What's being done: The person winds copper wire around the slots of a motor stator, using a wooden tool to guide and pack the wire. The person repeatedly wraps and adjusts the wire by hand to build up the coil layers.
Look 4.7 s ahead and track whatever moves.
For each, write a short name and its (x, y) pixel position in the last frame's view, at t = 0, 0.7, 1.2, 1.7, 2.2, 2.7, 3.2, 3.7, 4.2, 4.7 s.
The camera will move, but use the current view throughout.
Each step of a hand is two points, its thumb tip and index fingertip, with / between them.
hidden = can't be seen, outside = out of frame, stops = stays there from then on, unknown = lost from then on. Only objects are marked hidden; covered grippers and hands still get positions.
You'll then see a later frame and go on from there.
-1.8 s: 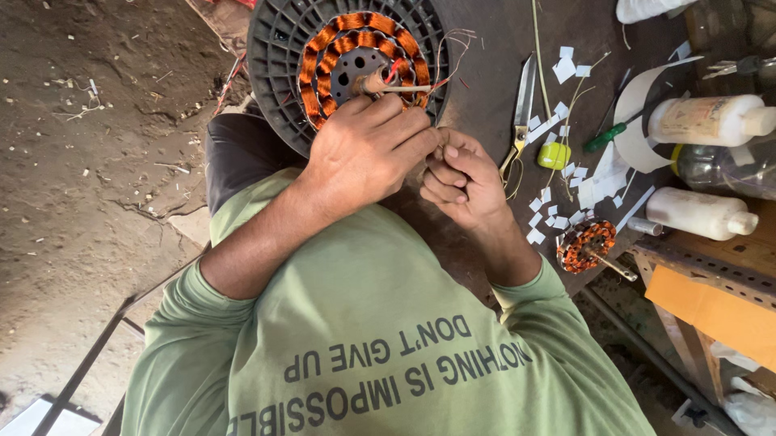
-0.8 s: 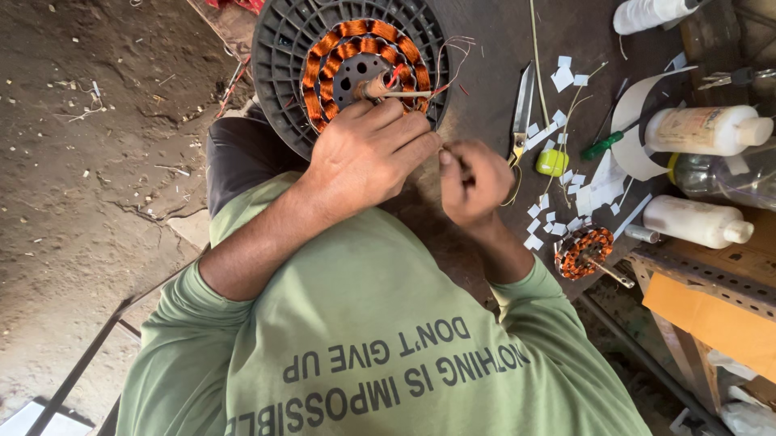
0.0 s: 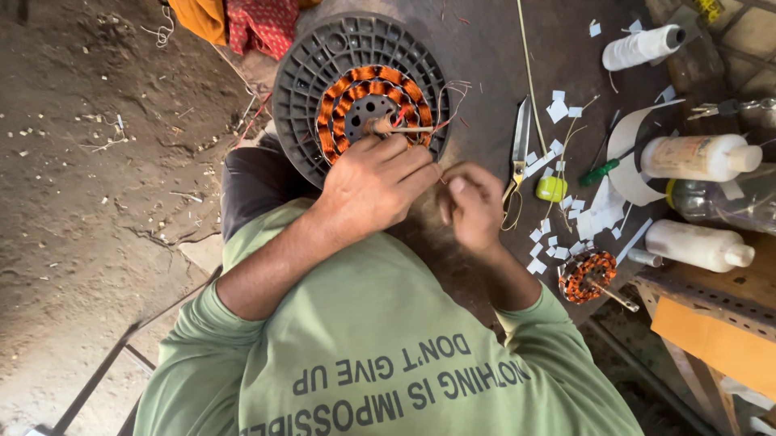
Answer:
thin copper lead wire: (441, 177) (439, 180) (442, 179) (449, 167) (431, 162) (430, 161) (442, 162) (434, 158) (441, 182) (451, 172)
large copper-wound stator: (373, 117) (378, 121) (378, 120) (381, 116) (381, 120) (380, 118) (386, 120) stops
left hand: (423, 189)/(430, 176) (422, 187)/(435, 171) (420, 182)/(434, 169) (421, 187)/(443, 158) (378, 194)/(388, 161) (409, 184)/(423, 146) (406, 179)/(404, 165) (418, 175)/(425, 159) (415, 181)/(432, 167) (424, 178)/(437, 166)
right hand: (435, 191)/(445, 177) (436, 193)/(443, 178) (437, 187)/(449, 169) (450, 171)/(456, 170) (412, 204)/(437, 178) (430, 173)/(439, 164) (468, 175)/(461, 177) (430, 166)/(441, 152) (439, 187)/(449, 186) (447, 176)/(455, 178)

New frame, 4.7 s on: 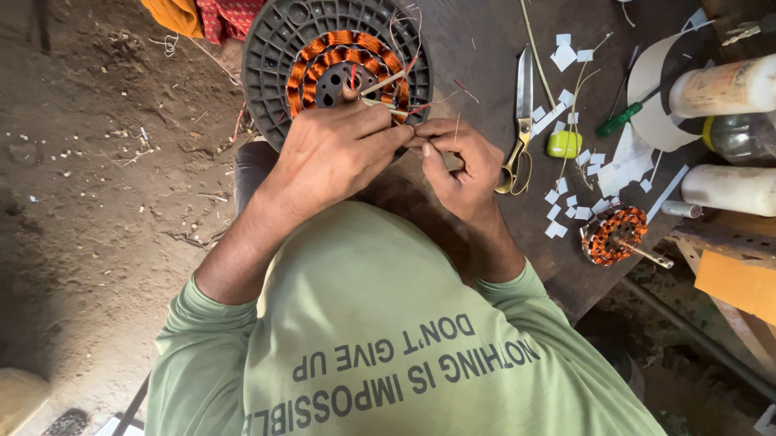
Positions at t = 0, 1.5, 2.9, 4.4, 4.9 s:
thin copper lead wire: (424, 137) (423, 133) (435, 120) (419, 136) (421, 132)
right hand: (426, 143)/(433, 144) (432, 130)/(437, 128) (500, 132)/(508, 128) (427, 146)/(426, 148) (418, 140)/(429, 140)

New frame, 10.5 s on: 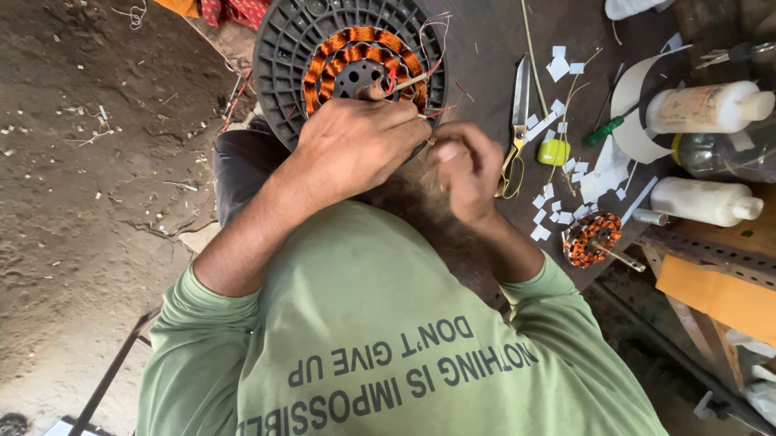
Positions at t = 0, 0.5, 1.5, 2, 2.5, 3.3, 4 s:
scissors with brass handles: (519, 133) (519, 133) (519, 133) (519, 133) (519, 133) (523, 147) (443, 174)
thin copper lead wire: (432, 140) (430, 136) (433, 142) (433, 142) (456, 136) (442, 120) (439, 124)
left hand: (414, 143)/(410, 137) (414, 142)/(411, 136) (412, 147)/(414, 140) (416, 148)/(415, 143) (420, 143)/(420, 129) (425, 128)/(432, 115) (416, 138)/(418, 126)
right hand: (444, 147)/(436, 144) (434, 147)/(426, 153) (437, 144)/(445, 143) (430, 150)/(442, 147) (493, 144)/(489, 147) (506, 173)/(514, 178) (412, 215)/(442, 205)

